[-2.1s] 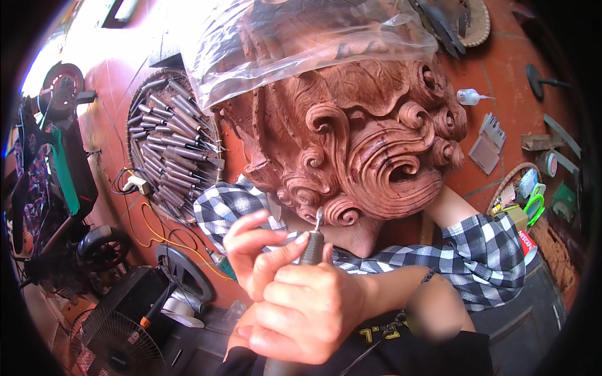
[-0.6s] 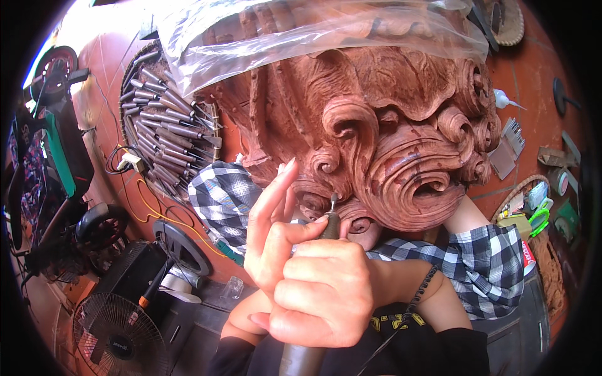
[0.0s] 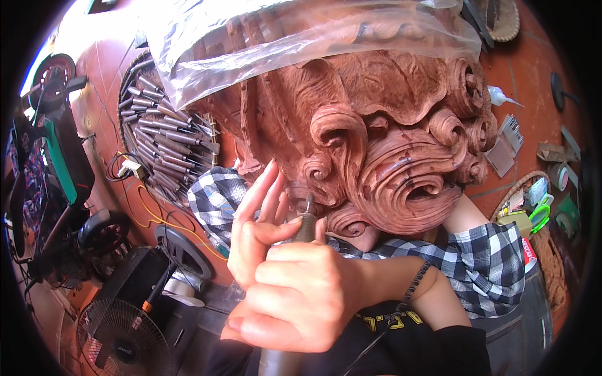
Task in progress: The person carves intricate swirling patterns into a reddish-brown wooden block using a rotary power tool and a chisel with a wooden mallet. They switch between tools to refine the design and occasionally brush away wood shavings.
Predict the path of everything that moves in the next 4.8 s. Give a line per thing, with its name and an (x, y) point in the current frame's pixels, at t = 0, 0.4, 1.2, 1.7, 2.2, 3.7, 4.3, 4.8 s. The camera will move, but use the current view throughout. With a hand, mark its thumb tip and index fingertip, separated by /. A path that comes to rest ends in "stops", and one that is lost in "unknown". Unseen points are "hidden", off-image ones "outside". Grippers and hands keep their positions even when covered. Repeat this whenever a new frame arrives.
olive-green rotary carving tool: (293, 301) (305, 300) (274, 292) (294, 292) (265, 290) (291, 287) (307, 312) (302, 322)
left hand: (324, 219)/(291, 223) (330, 227)/(300, 227) (301, 223)/(276, 226) (317, 231)/(295, 223) (304, 227)/(272, 223) (333, 224)/(302, 223) (349, 282)/(319, 265) (339, 291)/(312, 285)
right hand: (247, 318)/(264, 314) (265, 316)/(280, 311) (230, 311)/(240, 305) (250, 309)/(269, 302) (230, 312)/(230, 300) (256, 302)/(270, 295) (275, 320)/(281, 317) (275, 321)/(287, 327)

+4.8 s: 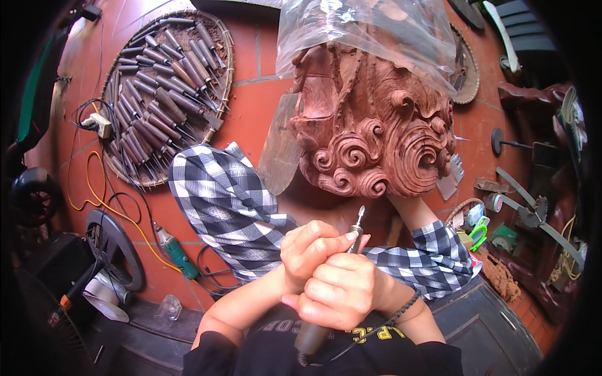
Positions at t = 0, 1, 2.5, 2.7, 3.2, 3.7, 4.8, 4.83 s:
olive-green rotary carving tool: (333, 287) (336, 286) (400, 278) (447, 266) (441, 202) (423, 177) (428, 182) (427, 181)
left hand: (366, 248)/(350, 235) (364, 244)/(347, 230) (386, 246)/(394, 233) (404, 242)/(401, 218) (414, 168)/(435, 167) (380, 139)/(407, 134) (389, 154)/(418, 150) (388, 154)/(417, 149)
right hand: (295, 297)/(312, 300) (311, 307)/(319, 301) (362, 263)/(391, 249) (427, 262)/(440, 231) (398, 158)/(414, 153) (374, 145)/(392, 138) (376, 152)/(394, 146) (376, 152)/(394, 146)

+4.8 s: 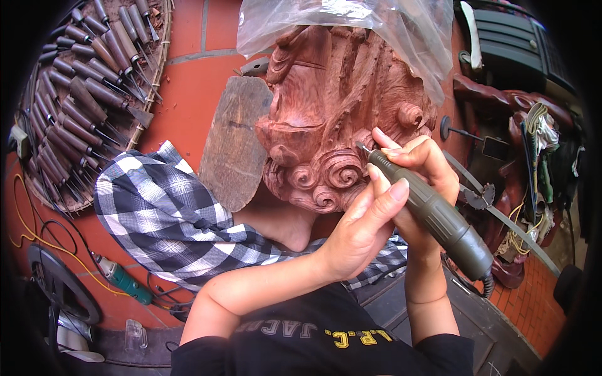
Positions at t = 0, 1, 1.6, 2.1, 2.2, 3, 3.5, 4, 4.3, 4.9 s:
olive-green rotary carving tool: (430, 209) (415, 221) (409, 225) (393, 234) (390, 235) (397, 235) (410, 224) (434, 205) (437, 194) (433, 197)
left hand: (394, 179)/(413, 165) (388, 189)/(395, 161) (384, 188)/(389, 162) (372, 193)/(381, 169) (370, 194)/(378, 169) (373, 191)/(385, 167) (382, 189)/(393, 165) (396, 176)/(411, 162) (397, 165)/(414, 152) (385, 164)/(410, 152)
right hand: (371, 167)/(393, 164) (368, 174)/(387, 169) (367, 175)/(386, 170) (361, 184)/(376, 176) (359, 183)/(373, 175) (360, 181)/(377, 177) (366, 172)/(386, 169) (373, 166)/(395, 163) (376, 154)/(398, 151) (369, 157)/(392, 152)

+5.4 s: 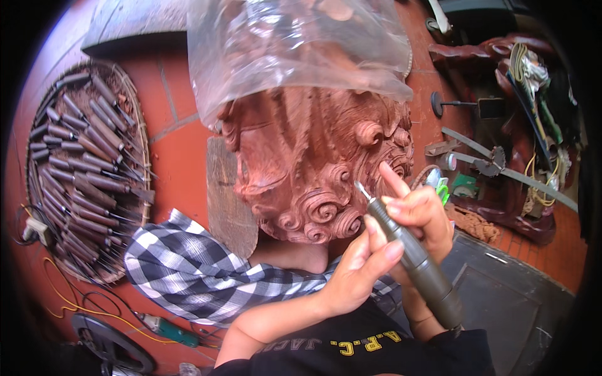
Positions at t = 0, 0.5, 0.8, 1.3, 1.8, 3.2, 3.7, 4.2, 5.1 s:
olive-green rotary carving tool: (415, 259) (425, 251) (439, 252) (439, 261) (409, 247) (407, 234) (412, 225) (411, 227) (417, 224)
left hand: (395, 243)/(404, 214) (389, 263)/(383, 239) (320, 197)/(318, 167) (395, 265)/(394, 237) (383, 214)/(387, 194) (373, 197)/(384, 186) (376, 195)/(385, 181) (376, 196)/(385, 180) (376, 194)/(391, 180)
right hand: (367, 215)/(387, 208) (389, 224)/(411, 217) (410, 223)/(430, 219) (401, 229)/(421, 225) (363, 200)/(381, 198) (366, 188)/(377, 186) (364, 193)/(374, 181) (360, 194)/(374, 185) (358, 195)/(375, 187)

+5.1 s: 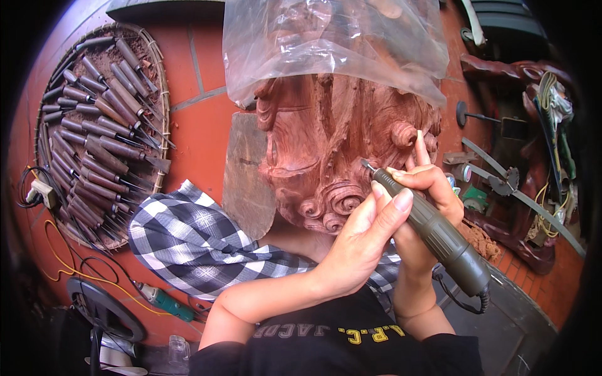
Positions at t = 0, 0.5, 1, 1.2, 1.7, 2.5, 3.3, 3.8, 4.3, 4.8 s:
olive-green rotary carving tool: (434, 227) (472, 264) (417, 291) (394, 298) (418, 275) (306, 214) (250, 333) (456, 328) (468, 271) (470, 226)
left hand: (401, 192)/(414, 180) (415, 281)/(419, 259) (378, 279)/(386, 269) (377, 281)/(382, 278) (369, 273)/(362, 265) (319, 206)/(330, 169) outside/(224, 341) (454, 333)/(465, 310) (478, 341)/(493, 325) (351, 252)/(353, 245)
right hand: (381, 189)/(399, 184) (445, 242)/(462, 235) (390, 269)/(406, 266) (374, 281)/(388, 275) (394, 251)/(421, 253) (409, 340)/(408, 330) (410, 208)/(407, 218) (486, 290)/(490, 268) (528, 312)/(536, 299) (458, 245)/(462, 224)

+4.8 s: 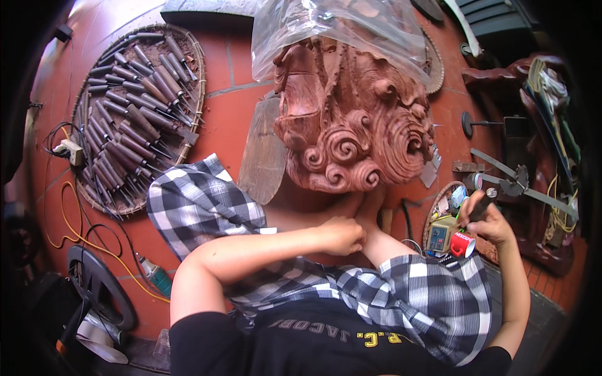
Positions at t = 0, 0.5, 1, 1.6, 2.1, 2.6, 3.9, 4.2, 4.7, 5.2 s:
olive-green rotary carving tool: (480, 209) (446, 220) (434, 216) (433, 215) (423, 206) (425, 226) (411, 240) stops
left hand: (359, 249)/(361, 244) (354, 260)/(351, 252) (328, 258)/(319, 245) (138, 215)/(144, 208) (124, 214)/(134, 203) (225, 74)/(238, 88) (192, 78)/(206, 78) (192, 78)/(205, 77) (194, 76)/(207, 75) (203, 76)/(213, 76)
right hand: (470, 231)/(471, 210) (432, 238)/(436, 239) (415, 239)/(418, 235) (423, 215)/(428, 210) (408, 217)/(416, 217) (408, 237)/(412, 237) (395, 257)/(400, 250) stops

